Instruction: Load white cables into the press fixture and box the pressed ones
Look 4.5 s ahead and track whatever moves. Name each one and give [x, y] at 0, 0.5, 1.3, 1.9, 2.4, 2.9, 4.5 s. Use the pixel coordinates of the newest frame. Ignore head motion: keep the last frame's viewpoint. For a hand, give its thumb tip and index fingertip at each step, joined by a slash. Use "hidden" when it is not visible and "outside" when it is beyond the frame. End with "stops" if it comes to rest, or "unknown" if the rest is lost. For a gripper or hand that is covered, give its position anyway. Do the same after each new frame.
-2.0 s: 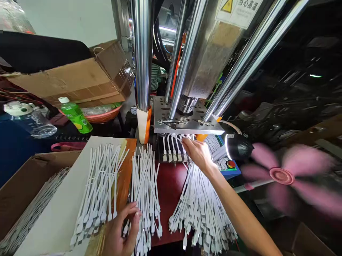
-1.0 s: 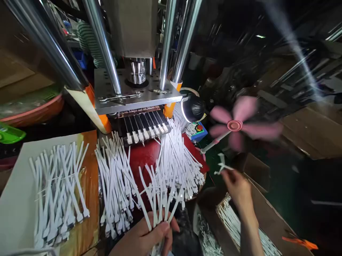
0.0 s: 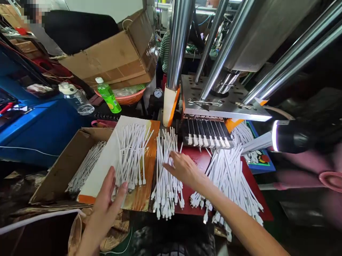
white flat cable: hidden [184, 220] [219, 207] [213, 197] [196, 178] [196, 131] [191, 129]
white flat cable: hidden hidden [222, 204] [217, 204] [195, 180] [199, 132] hidden
left hand: [126, 176]/[115, 163] [177, 195]/[182, 194] [217, 218]/[220, 234] [213, 184]/[215, 183] [198, 159]/[198, 162] [188, 122]/[188, 119] [194, 119]/[192, 122]
right hand: [161, 162]/[166, 160] [197, 232]/[201, 234] [221, 225]/[210, 213] [211, 196]/[201, 198] [185, 198]/[192, 205] [195, 127]/[198, 133] unknown

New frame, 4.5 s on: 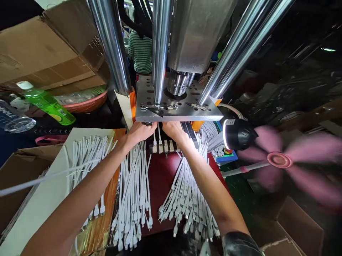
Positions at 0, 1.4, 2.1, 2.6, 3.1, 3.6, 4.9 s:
white flat cable: hidden [142, 231] [164, 207] [165, 208] [166, 160] [166, 133] [165, 135]
white flat cable: hidden [136, 200] [167, 210] [169, 211] [170, 162] [168, 132] [169, 134]
left hand: [157, 124]/[157, 126] [148, 200]/[151, 206] [167, 206]/[167, 190] [172, 195]/[170, 200] [160, 132]/[158, 135] [163, 152]/[169, 144] [167, 126]/[167, 127]

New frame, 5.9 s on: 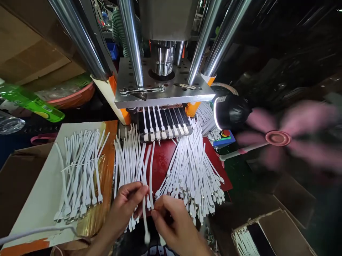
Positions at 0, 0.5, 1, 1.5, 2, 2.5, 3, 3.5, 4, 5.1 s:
white flat cable: [144, 196] [164, 187] [166, 190] [156, 171] [169, 117] stops
white flat cable: [151, 178] [172, 197] [174, 194] [161, 171] [172, 116] stops
white flat cable: hidden hidden hidden hidden hidden hidden hidden hidden [132, 173] [156, 182]
white flat cable: hidden hidden hidden hidden hidden hidden hidden hidden [198, 178] [158, 182]
left hand: [145, 183]/[145, 196] [163, 203]/[163, 198] [170, 183]/[169, 187] [159, 131]/[157, 137] [166, 132]/[171, 123] [175, 139]/[175, 127] [171, 116]/[170, 111] [148, 149]/[142, 154] [136, 170]/[130, 178] [159, 197]/[156, 209]
right hand: [155, 213]/[159, 221] [164, 188]/[162, 196] [167, 189]/[165, 201] [158, 199]/[163, 207] [166, 113]/[171, 120] [172, 114]/[170, 114] [173, 110]/[168, 107] [185, 149]/[189, 151] [196, 176]/[200, 187] [155, 220]/[163, 221]

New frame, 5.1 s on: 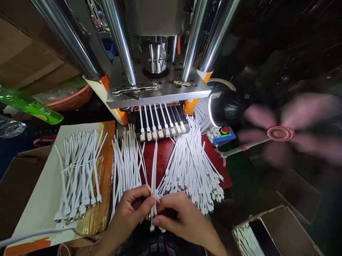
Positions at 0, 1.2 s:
white flat cable: [153, 181] [159, 193]
white flat cable: [156, 181] [165, 189]
left hand: [156, 196]/[154, 208] [166, 180]/[162, 187]
right hand: [152, 219]/[160, 220] [157, 190]/[160, 200]

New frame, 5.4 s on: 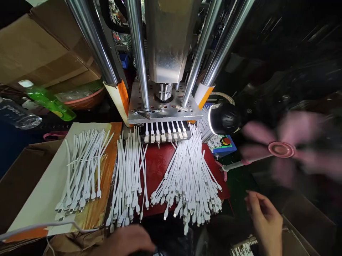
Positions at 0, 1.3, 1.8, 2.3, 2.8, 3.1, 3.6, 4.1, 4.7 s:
right hand: [246, 191]/[244, 193] [235, 186]/[229, 181] [185, 238]/[188, 228] [177, 230]/[176, 237] outside outside outside outside outside

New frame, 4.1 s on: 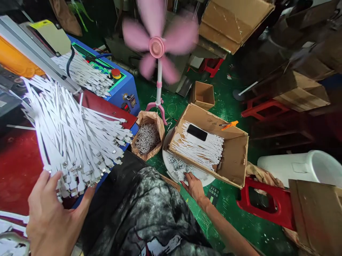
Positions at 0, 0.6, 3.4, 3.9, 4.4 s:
left hand: [96, 182]/[56, 164] [95, 182]/[56, 164] [96, 180]/[62, 167] [87, 186]/[58, 172] unknown
right hand: [183, 179]/[183, 174] [181, 174]/[182, 169] [170, 141]/[169, 133] outside unknown

